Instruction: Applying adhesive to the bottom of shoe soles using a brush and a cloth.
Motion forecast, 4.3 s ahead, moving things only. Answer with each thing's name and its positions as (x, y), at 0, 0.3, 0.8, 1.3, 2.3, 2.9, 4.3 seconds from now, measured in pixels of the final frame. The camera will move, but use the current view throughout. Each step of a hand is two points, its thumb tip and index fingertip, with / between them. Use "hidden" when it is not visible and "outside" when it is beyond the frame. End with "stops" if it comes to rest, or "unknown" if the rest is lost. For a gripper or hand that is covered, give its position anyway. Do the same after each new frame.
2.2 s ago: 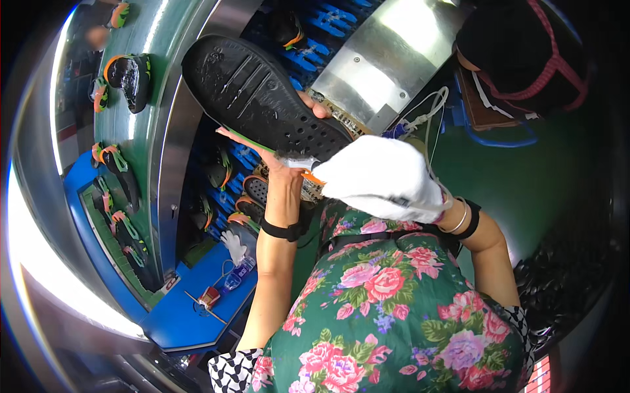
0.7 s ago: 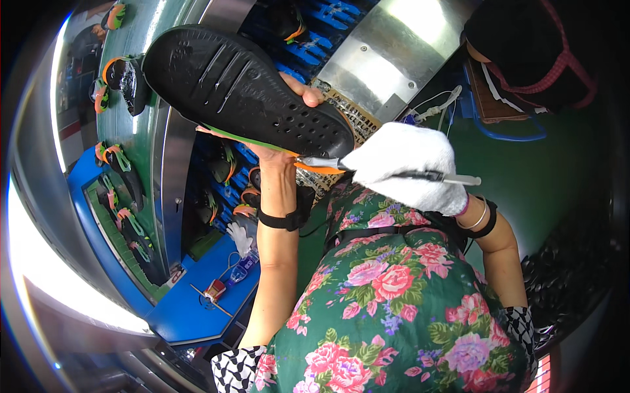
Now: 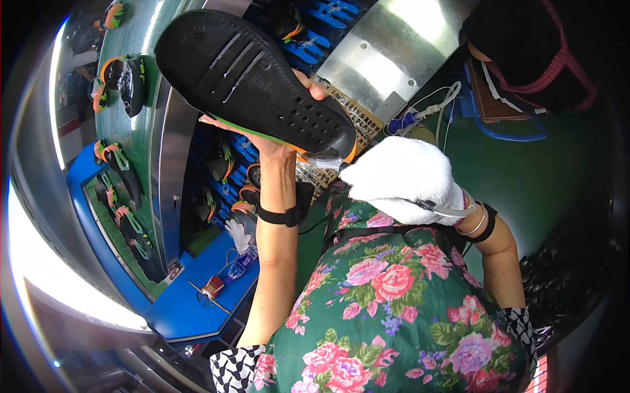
black shoe sole with orange and green trim: (254, 86) (263, 81) (258, 86) (258, 83) (256, 79) (302, 72) (335, 80)
glue brush with feed tube: (354, 175) (344, 169) (361, 162) (362, 159) (375, 147) (372, 186) (399, 76)
left hand: (198, 130)/(290, 76) (204, 124)/(294, 69) (206, 125)/(287, 72) (217, 115)/(292, 71) (240, 93)/(296, 75) (227, 80)/(338, 62) (330, 88)/(351, 81)
right hand: (364, 194)/(352, 189) (359, 196)/(353, 193) (378, 187)/(373, 185) (378, 185)/(375, 180) (386, 163)/(381, 154) (389, 204)/(381, 199) (392, 87)/(386, 78)

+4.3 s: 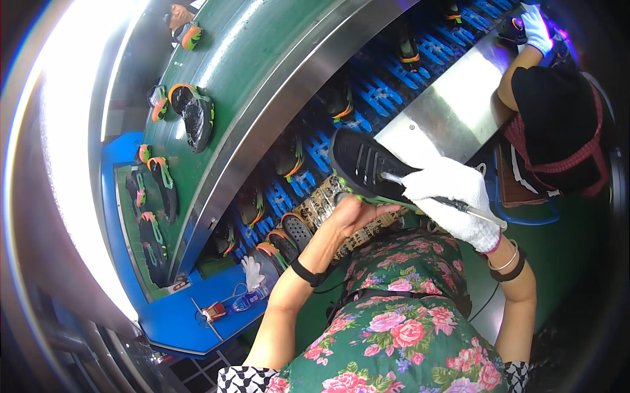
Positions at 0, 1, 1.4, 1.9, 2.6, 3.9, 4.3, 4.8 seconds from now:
black shoe sole with orange and green trim: (379, 172) (386, 178) (376, 164) (353, 151) (337, 144) (376, 153) (391, 145) (391, 149)
glue brush with feed tube: (425, 192) (394, 170) (384, 185) (392, 179) (391, 209) (401, 228) (402, 224) (423, 192)
left hand: (373, 179)/(392, 175) (366, 188)/(404, 182) (360, 175)/(410, 174) (334, 158)/(389, 140) (316, 150)/(372, 124) (316, 149)/(397, 141) (353, 147)/(384, 148) (346, 144)/(394, 140)
right hand: (418, 199)/(415, 192) (396, 206)/(382, 185) (390, 212)/(379, 189) (398, 208)/(390, 192) (391, 230)/(383, 222) (409, 251)/(398, 244) (409, 252)/(396, 248) (427, 201)/(424, 195)

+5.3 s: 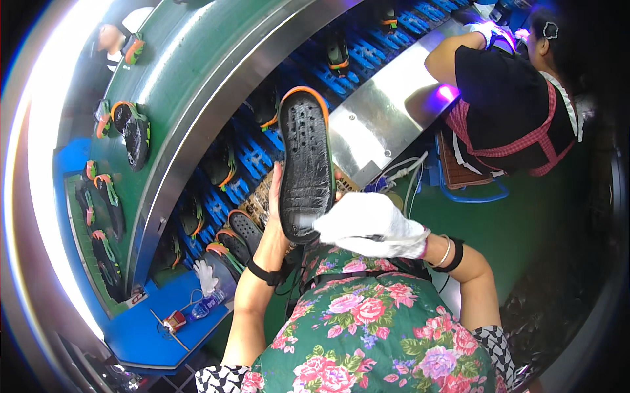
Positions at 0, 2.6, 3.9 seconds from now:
black shoe sole with orange and green trim: (306, 165) outside (209, 39)
glue brush with feed tube: (337, 228) (426, 146) (404, 161)
left hand: (275, 161)/(323, 155) outside (306, 166)/(373, 160)
right hand: (342, 238)/(332, 231) (426, 151)/(429, 142) (430, 169)/(421, 155)

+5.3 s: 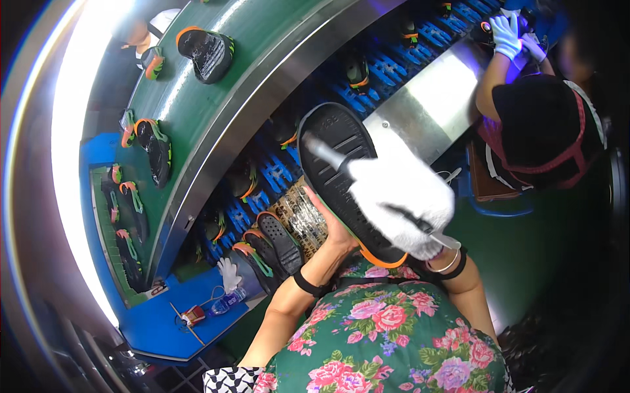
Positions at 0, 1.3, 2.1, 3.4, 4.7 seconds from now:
black shoe sole with orange and green trim: (349, 185) (340, 167) (321, 162) (315, 146) (323, 127)
glue brush with feed tube: (356, 175) (358, 197) (368, 203) (384, 201) (392, 203)
left hand: (302, 189)/(345, 163) (304, 180)/(363, 166) (284, 174)/(356, 159) (274, 164)/(335, 132) (288, 149)/(354, 129)
right hand: (365, 220)/(356, 197) (364, 222)/(354, 208) (377, 224)/(372, 208) (391, 217)/(390, 208) (403, 220)/(398, 214)

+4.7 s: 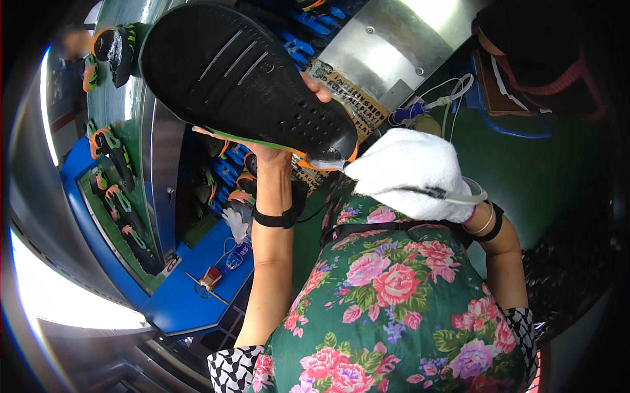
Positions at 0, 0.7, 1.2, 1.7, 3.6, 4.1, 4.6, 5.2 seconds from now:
black shoe sole with orange and green trim: (248, 88) (261, 75) (265, 68) (265, 69) (357, 73) (364, 82) (349, 83) (354, 72)
glue brush with feed tube: (358, 171) (366, 171) (373, 165) (385, 159) (401, 131) (413, 86) (406, 81) (354, 35)
left hand: (209, 133)/(294, 76) (203, 133)/(294, 53) (211, 118)/(307, 54) (216, 116)/(306, 54) (291, 43)/(364, 47) (357, 89)/(376, 77) (297, 99)/(361, 75) (311, 91)/(371, 67)
right hand: (376, 191)/(367, 188) (383, 195)/(374, 190) (388, 191)/(378, 187) (398, 178)/(392, 169) (419, 145)/(417, 139) (417, 99)/(410, 88) (414, 93)/(409, 82) (375, 89)/(341, 59)

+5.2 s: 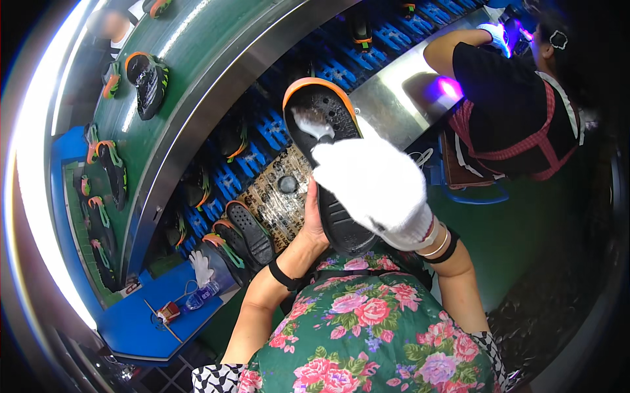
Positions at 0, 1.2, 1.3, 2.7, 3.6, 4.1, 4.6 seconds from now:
black shoe sole with orange and green trim: (333, 165) (291, 144) (290, 145) (320, 150) (349, 154) (335, 145) (330, 162)
glue brush with feed tube: (337, 152) (343, 185) (340, 188) (340, 229) (341, 235) (358, 210) (366, 176)
left hand: (298, 175)/(347, 162) (265, 154)/(328, 126) (262, 154)/(326, 124) (269, 150)/(340, 137) (298, 150)/(331, 151) (294, 141)/(348, 143) (298, 158)/(340, 154)
right hand: (342, 189)/(325, 169) (346, 212)/(338, 203) (345, 213)/(336, 205) (347, 252)/(334, 241) (355, 249)/(347, 245) (360, 219)/(357, 212) (362, 202)/(350, 190)

